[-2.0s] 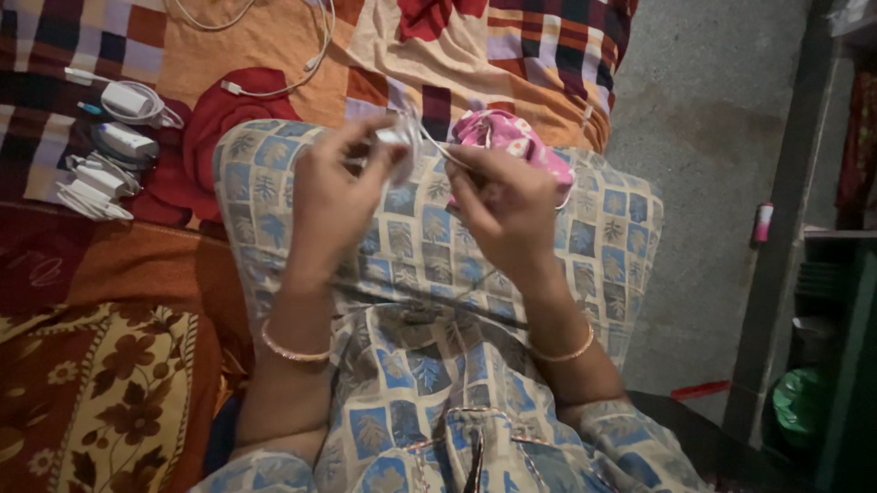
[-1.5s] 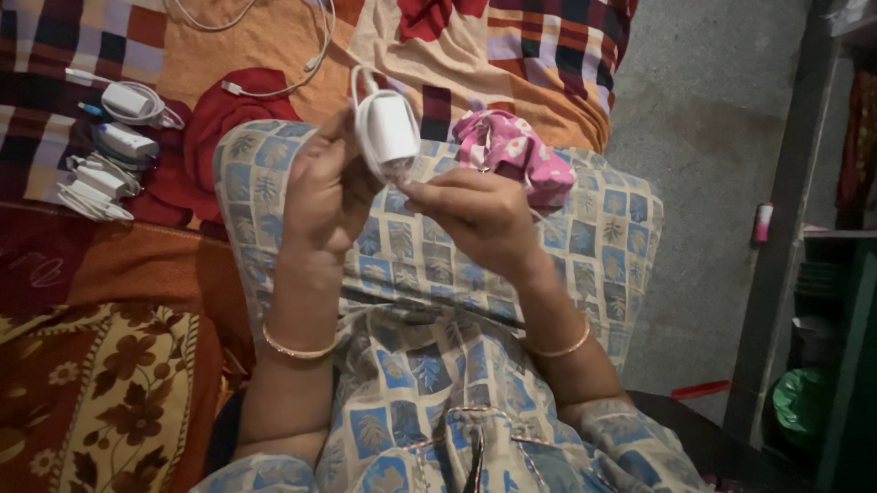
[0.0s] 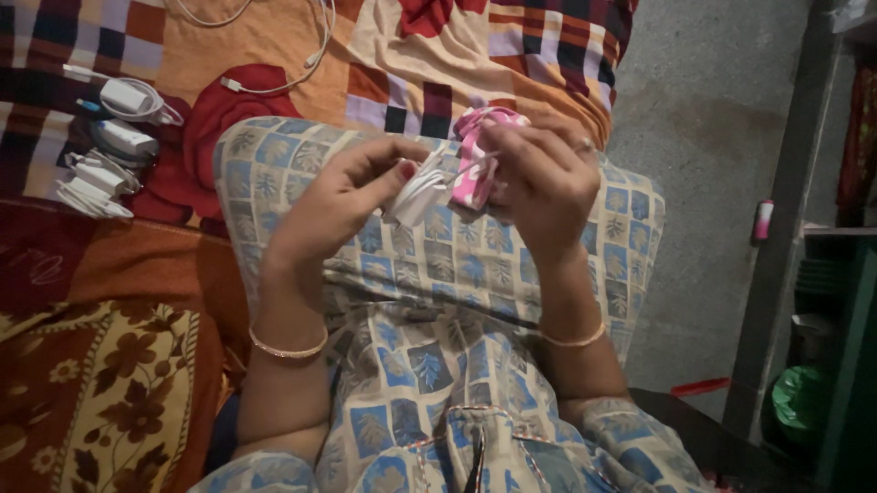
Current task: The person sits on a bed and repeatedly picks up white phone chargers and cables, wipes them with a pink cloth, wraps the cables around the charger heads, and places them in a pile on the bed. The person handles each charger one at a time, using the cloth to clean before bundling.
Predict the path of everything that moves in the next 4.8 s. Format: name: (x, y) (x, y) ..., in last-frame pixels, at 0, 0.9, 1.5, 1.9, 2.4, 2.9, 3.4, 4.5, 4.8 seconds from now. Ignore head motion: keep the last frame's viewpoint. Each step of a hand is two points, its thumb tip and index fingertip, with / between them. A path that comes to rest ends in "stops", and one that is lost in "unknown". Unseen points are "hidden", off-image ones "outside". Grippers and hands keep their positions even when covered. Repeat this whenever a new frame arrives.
white charger with cable: (422, 190) (425, 150) (451, 173) (441, 162) (446, 161) (382, 124) (439, 194) (434, 182) (429, 190)
left hand: (411, 166)/(435, 155) (404, 136)/(410, 117) (434, 170)/(440, 144) (421, 149)/(428, 130) (425, 153)/(432, 135) (349, 124)/(359, 92) (419, 169)/(440, 155) (443, 187)/(456, 173) (425, 146)/(453, 158)
right hand: (482, 134)/(483, 120) (446, 185)/(437, 165) (481, 156)/(477, 144) (487, 154)/(491, 146) (482, 153)/(485, 146) (549, 170)/(563, 189) (484, 180)/(478, 167) (452, 186)/(450, 175) (452, 168)/(465, 157)

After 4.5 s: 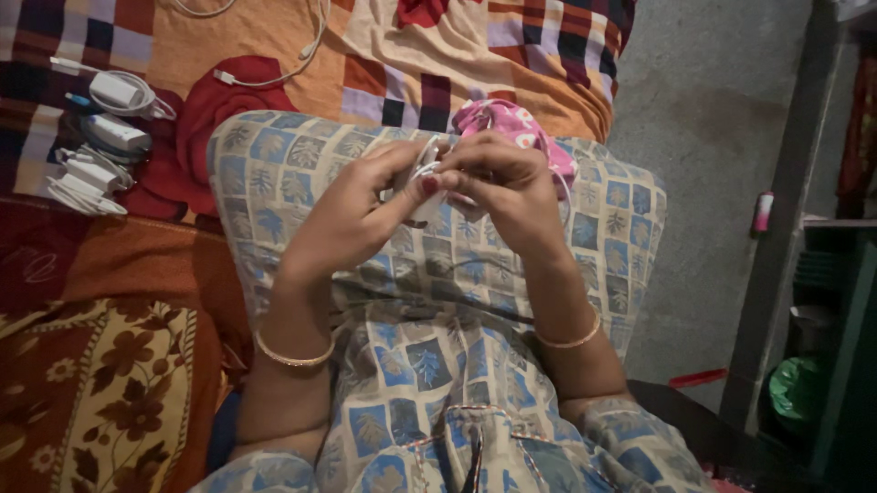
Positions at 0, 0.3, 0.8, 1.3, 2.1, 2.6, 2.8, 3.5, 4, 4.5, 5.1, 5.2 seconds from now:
white charger with cable: (429, 175) (424, 184) (399, 184) (435, 198) (393, 106) (438, 199) (419, 138) (421, 150) (407, 131) (388, 118) (439, 177) (432, 171)
left hand: (438, 180)/(451, 166) (418, 139)/(448, 151) (425, 208)/(420, 148) (421, 206)/(446, 142) (381, 122)/(386, 99) (414, 216)/(439, 169) (394, 154)/(410, 118) (415, 166)/(409, 120) (398, 140)/(402, 116) (387, 133)/(380, 99) (413, 185)/(446, 149) (408, 176)/(448, 152)
right hand: (447, 179)/(445, 168) (447, 161)/(460, 150) (469, 188)/(468, 177) (460, 156)/(461, 142) (428, 187)/(429, 173) (461, 190)/(467, 175) (451, 165)/(444, 137) (486, 209)/(468, 175) (416, 277)/(409, 245) (416, 257)/(397, 245) (494, 125)/(490, 112) (503, 120)/(512, 107)

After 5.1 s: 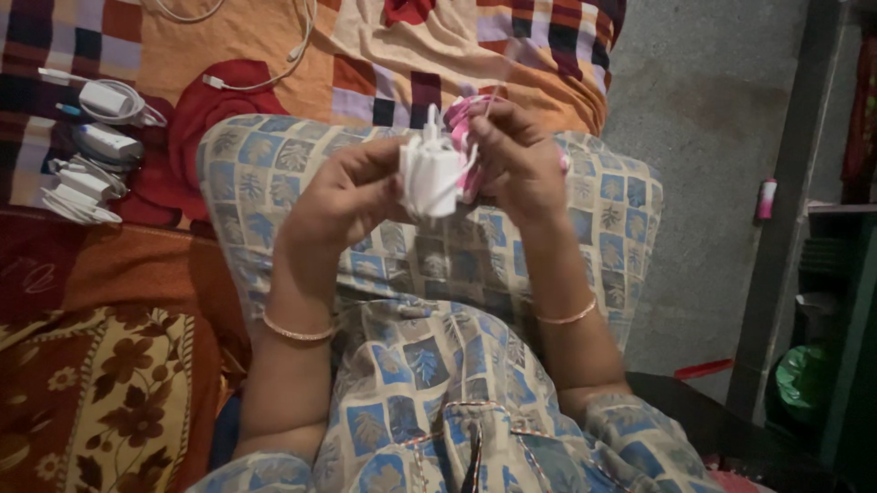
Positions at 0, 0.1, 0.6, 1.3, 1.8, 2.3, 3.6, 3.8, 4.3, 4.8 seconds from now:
white charger with cable: (432, 177) (425, 171) (397, 121) (416, 124) (415, 121) (426, 131) (435, 136) (444, 130) (430, 120) (446, 129)
left hand: (404, 185)/(437, 149) (399, 176)/(439, 152) (367, 137)/(397, 107) (409, 141)/(409, 96) (410, 139)/(409, 90) (417, 147)/(401, 102) (407, 155)/(414, 129) (415, 152)/(418, 134) (391, 131)/(401, 121) (417, 145)/(425, 128)
right hand: (486, 124)/(482, 111) (495, 119)/(504, 105) (456, 148)/(465, 143) (462, 144)/(486, 117) (465, 139)/(457, 116) (471, 151)/(492, 138) (457, 157)/(507, 125) (454, 158)/(517, 57) (408, 192)/(455, 85) (439, 175)/(465, 97)

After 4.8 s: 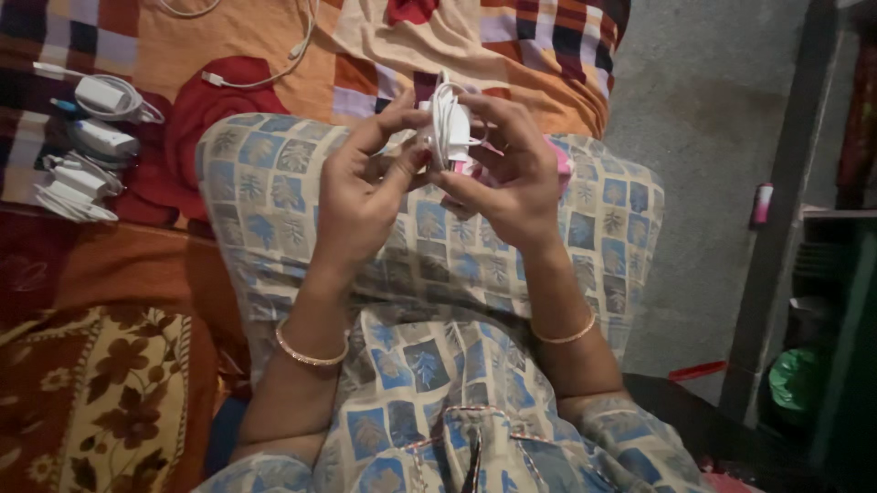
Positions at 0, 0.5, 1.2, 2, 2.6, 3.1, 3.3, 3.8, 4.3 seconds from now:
white charger with cable: (449, 130) (435, 126) (130, 133) (136, 151) (127, 142) stops
pink floral cloth: (510, 162) (510, 162) (510, 162) (510, 162) (510, 162) (504, 120) (512, 97) (415, 135) (434, 129)
loose white USB cable: (302, 53) (302, 53) (302, 53) (351, 49) (349, 112) (383, 101) (361, 91) (369, 64) (339, 49)
left hand: (418, 145)/(426, 127) (400, 137)/(409, 128) (148, 137)/(128, 131) (188, 155)/(130, 150) (374, 140)/(350, 70) (402, 143)/(405, 109) (406, 122)/(393, 117) (391, 104)/(390, 87) (265, 69)/(277, 49)
right hand: (439, 175)/(466, 97) (437, 175)/(462, 101) (289, 74)/(287, 15) (335, 89)/(338, 81) (394, 117)/(386, 97) (546, 89)/(548, 87) (597, 88)/(594, 63) (444, 140)/(422, 92) (469, 135)/(451, 111)

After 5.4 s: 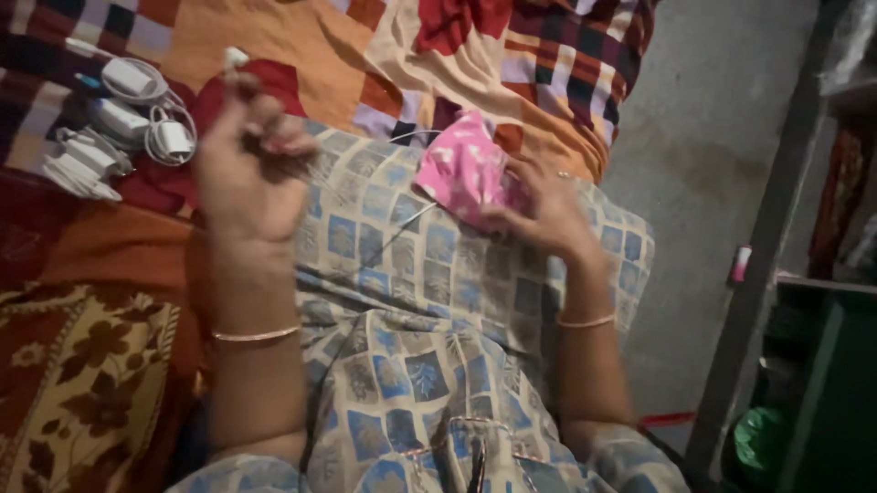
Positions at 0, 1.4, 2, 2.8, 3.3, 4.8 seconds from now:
white charger with cable: (171, 138) (331, 133) (303, 101) (371, 126) (390, 162) (406, 190)
loose white USB cable: (397, 137) (599, 191) stops
left hand: (228, 87)/(240, 97) (339, 171)/(311, 102) (269, 117)/(299, 78) (368, 138)/(367, 57) (350, 129)/(404, 94) (412, 170)/(426, 111)
right hand: (491, 208)/(504, 162) (364, 184)/(377, 149) (498, 127)/(485, 126) (410, 179)/(408, 164) (440, 210)/(442, 190) (450, 179)/(446, 139)

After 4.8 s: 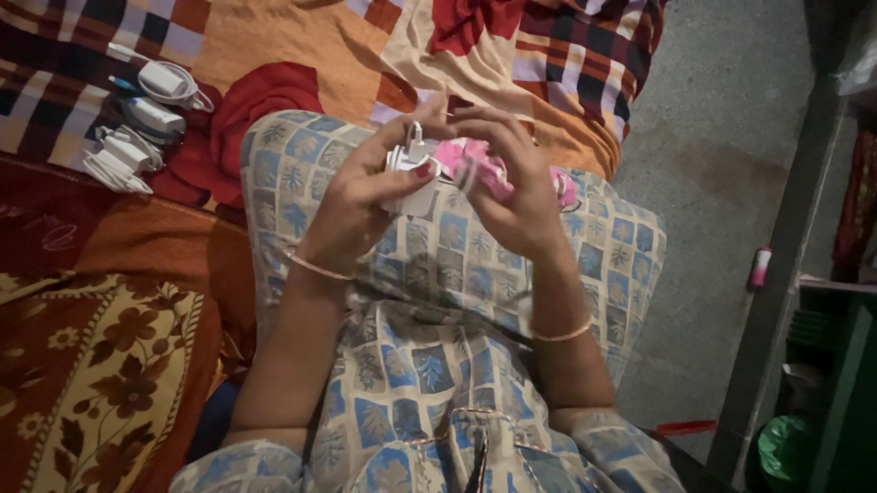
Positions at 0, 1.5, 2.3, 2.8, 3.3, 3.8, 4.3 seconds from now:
white charger with cable: (412, 183) (443, 114) (426, 91) (437, 119) (459, 150) (438, 123) (478, 188)
left hand: (418, 163)/(433, 106) (446, 116)/(441, 99) (418, 98)/(429, 60) (428, 133)/(434, 74) (443, 170)/(457, 105) (436, 142)/(431, 78) (458, 203)/(483, 145)
right hand: (456, 173)/(452, 134) (624, 99)/(701, 23) (460, 134)/(456, 115) (469, 158)/(480, 150) (494, 148)/(488, 128) (455, 198)/(457, 193) (520, 144)/(523, 134)

